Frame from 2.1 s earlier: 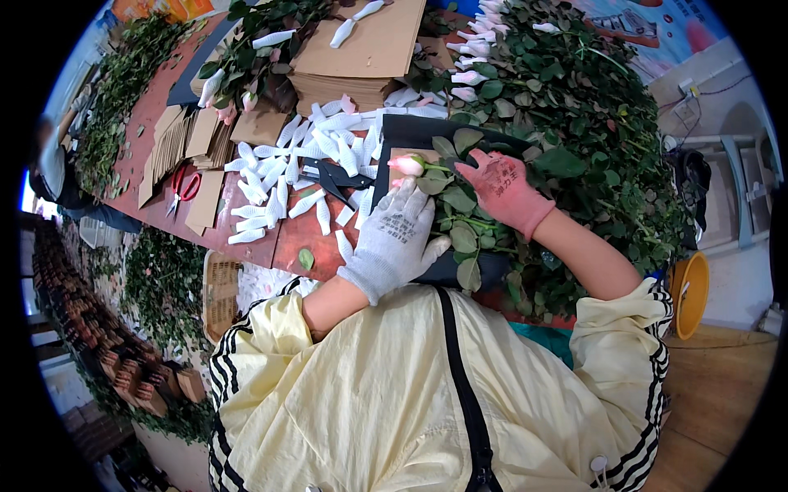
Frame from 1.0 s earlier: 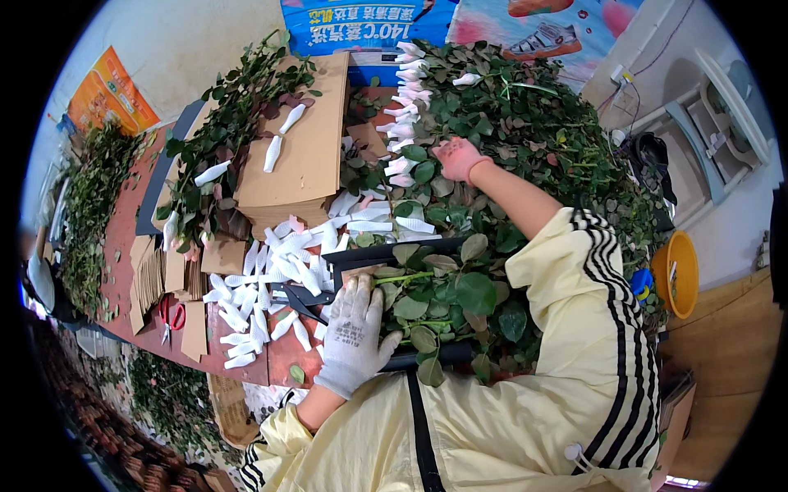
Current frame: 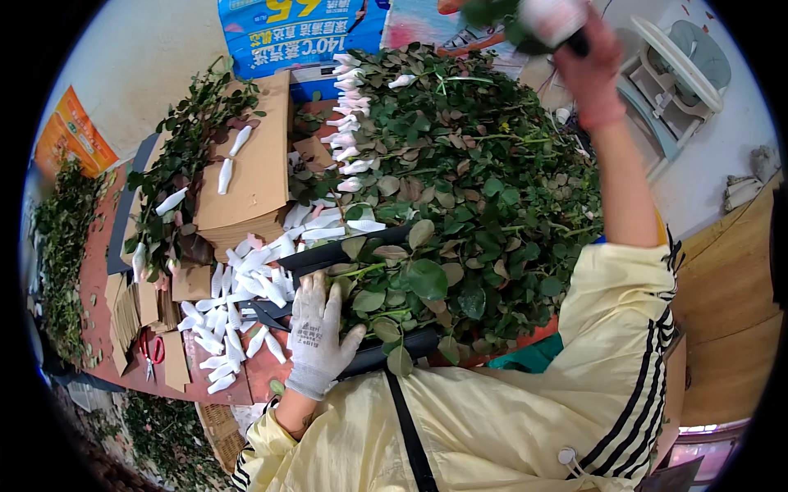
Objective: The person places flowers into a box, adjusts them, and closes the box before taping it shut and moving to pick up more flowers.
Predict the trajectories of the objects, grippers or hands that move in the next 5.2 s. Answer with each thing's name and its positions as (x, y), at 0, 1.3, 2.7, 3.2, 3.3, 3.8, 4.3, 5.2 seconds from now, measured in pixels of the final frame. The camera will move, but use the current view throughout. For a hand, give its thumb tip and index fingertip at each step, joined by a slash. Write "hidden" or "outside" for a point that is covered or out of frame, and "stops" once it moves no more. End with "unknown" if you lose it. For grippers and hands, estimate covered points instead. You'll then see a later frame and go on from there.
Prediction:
pink rose with leafy stem: (539, 22) (423, 159) (522, 81) (323, 261) (323, 269) (324, 273) (317, 268) (323, 272)
white mesh bud sleeve: (550, 17) (213, 306) hidden hidden hidden hidden hidden hidden
left hand: (360, 327)/(335, 283) (200, 341)/(185, 315) (367, 328)/(341, 284) (374, 324)/(342, 289) (375, 324)/(344, 288) (369, 324)/(344, 291) (299, 302)/(295, 284) (326, 316)/(323, 304)
right hand: (561, 42)/(564, 11) (438, 172)/(424, 136) (566, 83)/(577, 41) (396, 254)/(363, 241) (393, 260)/(358, 255) (391, 269)/(365, 257) (356, 284)/(342, 264) (381, 281)/(367, 258)

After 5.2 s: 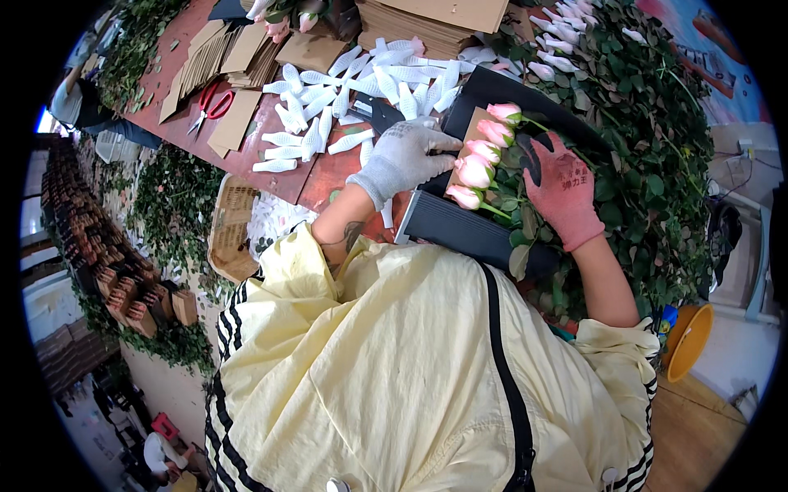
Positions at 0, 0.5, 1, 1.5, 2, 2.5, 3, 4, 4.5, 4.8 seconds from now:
left hand: (455, 164)/(457, 150) (460, 163)/(465, 146) (479, 135)/(465, 136) (471, 131)/(462, 128) (466, 123)/(455, 122) (443, 183)/(433, 176) (452, 169)/(444, 167) (453, 174)/(437, 176) (447, 174)/(437, 171) (460, 177)/(469, 162)
right hand: (528, 172)/(533, 141) (536, 178)/(542, 149) (527, 191)/(533, 162) (526, 189)/(531, 160) (520, 188)/(530, 161) (517, 187)/(521, 159) (509, 187)/(513, 161) (512, 183)/(518, 163) (515, 201)/(526, 170) (495, 216)/(501, 191)

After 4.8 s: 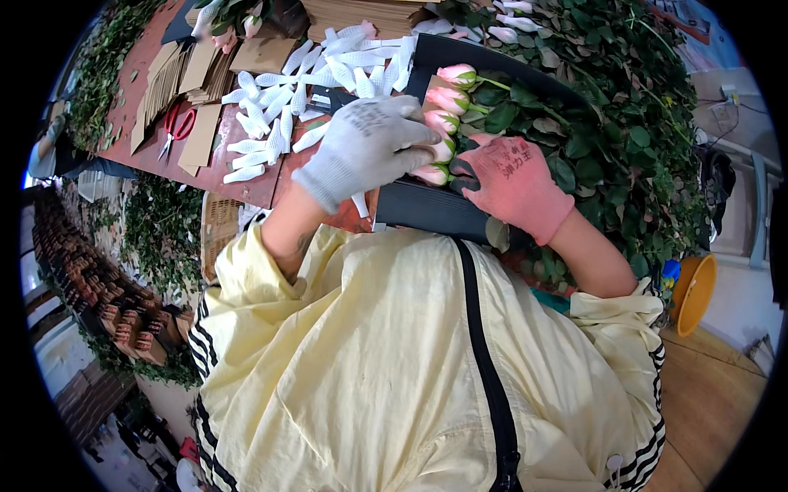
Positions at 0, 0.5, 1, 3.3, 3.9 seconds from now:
left hand: (420, 154)/(428, 137) (417, 153)/(422, 139) (422, 212)/(423, 172) (457, 153)/(452, 88) (460, 153)/(462, 93)
right hand: (467, 189)/(468, 162) (458, 189)/(451, 167) (463, 176)/(464, 146) (463, 105)/(464, 90) (570, 139)/(570, 128)

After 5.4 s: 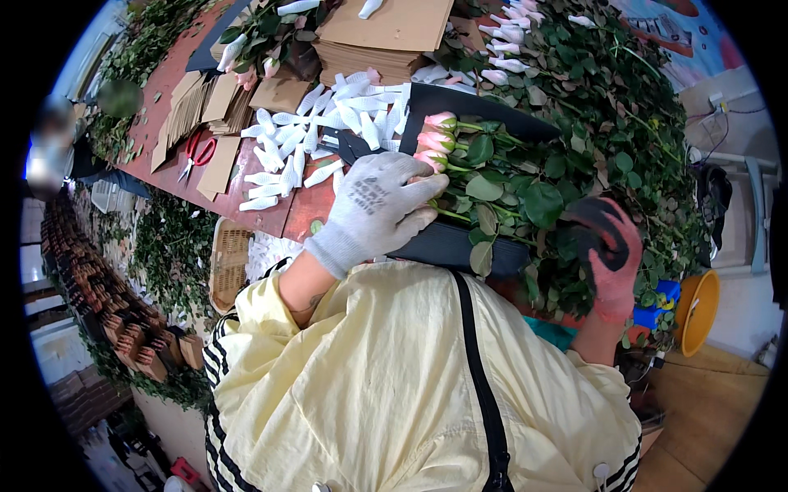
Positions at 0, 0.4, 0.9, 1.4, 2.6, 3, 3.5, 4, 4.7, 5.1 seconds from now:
small brown cardboard piece: (220, 165) (220, 165) (218, 157) (343, 122) (453, 183) (462, 188) (466, 193) hidden hidden hidden
black corrugated wrapping sheet: (465, 180) (465, 180) (465, 180) (465, 180) (461, 199) (452, 193) (452, 203) (469, 178) (474, 177) (458, 172)
left hand: (428, 209)/(439, 183) (318, 148)/(300, 123) (229, 179)/(206, 165) (288, 172)/(291, 154) (438, 208)/(445, 171) (456, 206)/(479, 149) (456, 197)/(481, 147) (463, 167)/(458, 146) (460, 161)/(445, 152) (445, 148)/(442, 137)
right hand: (580, 250)/(596, 210) (572, 269)/(568, 246) (526, 295)/(539, 256) (481, 239)/(463, 204) (497, 182)/(497, 161) (471, 267)/(486, 230) (466, 283)/(476, 259) (504, 221)/(481, 196) (495, 207)/(527, 164) (475, 167)/(486, 143)

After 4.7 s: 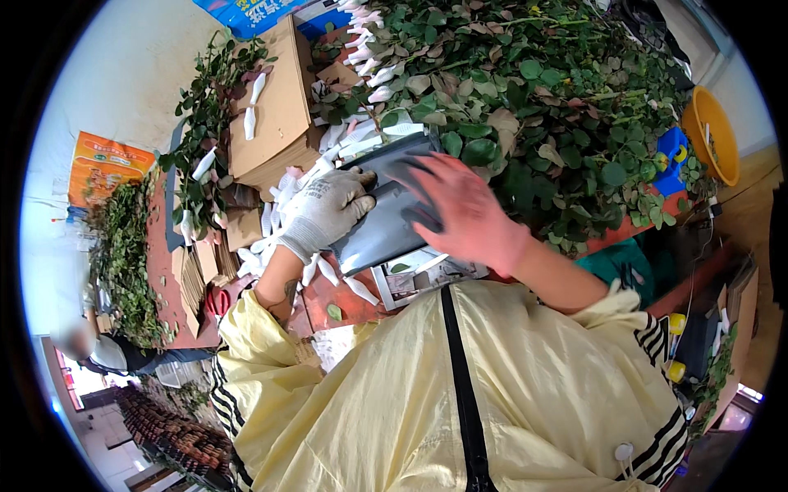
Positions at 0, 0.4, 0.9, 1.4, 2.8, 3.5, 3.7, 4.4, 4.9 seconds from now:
black plier stapler: hidden hidden hidden hidden hidden hidden hidden (308, 239) (334, 239)
left hand: (372, 202)/(360, 202) (354, 202)/(350, 192) (349, 210)/(335, 201) (349, 213)/(340, 206) (349, 212)/(337, 205) (351, 211)/(342, 207) (350, 212)/(343, 208) (307, 251)/(301, 237) (333, 252)/(332, 222)
right hand: (413, 220)/(407, 168) (393, 193)/(388, 167) (391, 188)/(393, 173) (393, 187)/(396, 168) (396, 186)/(400, 172) (395, 193)/(399, 173) (379, 231)/(374, 200) (372, 225)/(367, 199) (368, 231)/(372, 210)

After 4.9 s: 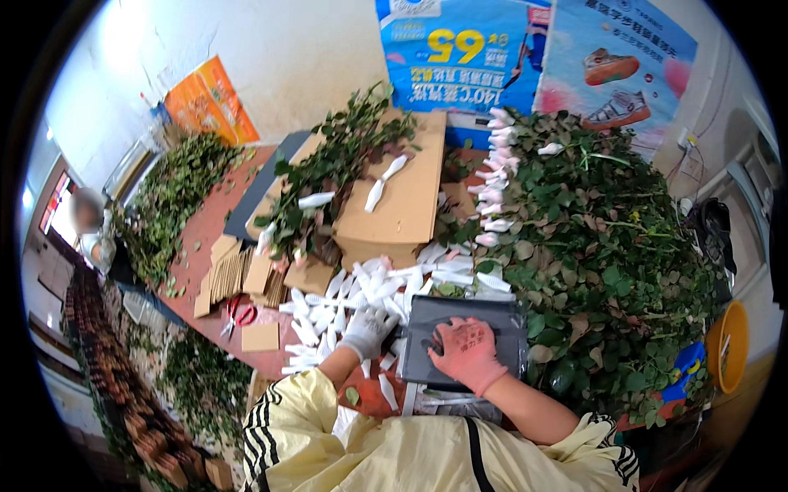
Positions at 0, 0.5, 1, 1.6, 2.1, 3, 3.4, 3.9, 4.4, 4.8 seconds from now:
black corrugated wrapping sheet: (463, 342) (461, 340) (462, 339) (464, 345) (462, 340) (461, 342) (463, 339) (461, 341) (440, 342) (440, 342)
black plier stapler: (389, 335) (345, 302) (370, 329) (368, 334) (347, 320) (393, 349) (402, 341) (362, 360) (393, 389) (353, 360)
left hand: (380, 343)/(394, 319) (356, 304)/(344, 280) (373, 363)/(389, 354) (392, 353)/(363, 323) (342, 330)/(355, 316) (379, 369)/(395, 342) (388, 367)/(402, 331) (368, 375)/(376, 362) (367, 401)/(402, 377) (337, 363)/(329, 325)
right hand: (432, 352)/(445, 337) (425, 349)/(439, 335) (426, 344)/(443, 333) (430, 350)/(444, 338) (432, 343)/(446, 328) (435, 345)/(445, 328) (439, 339)/(449, 325) (446, 340)/(456, 318) (445, 401)/(424, 355) (448, 383)/(448, 340)

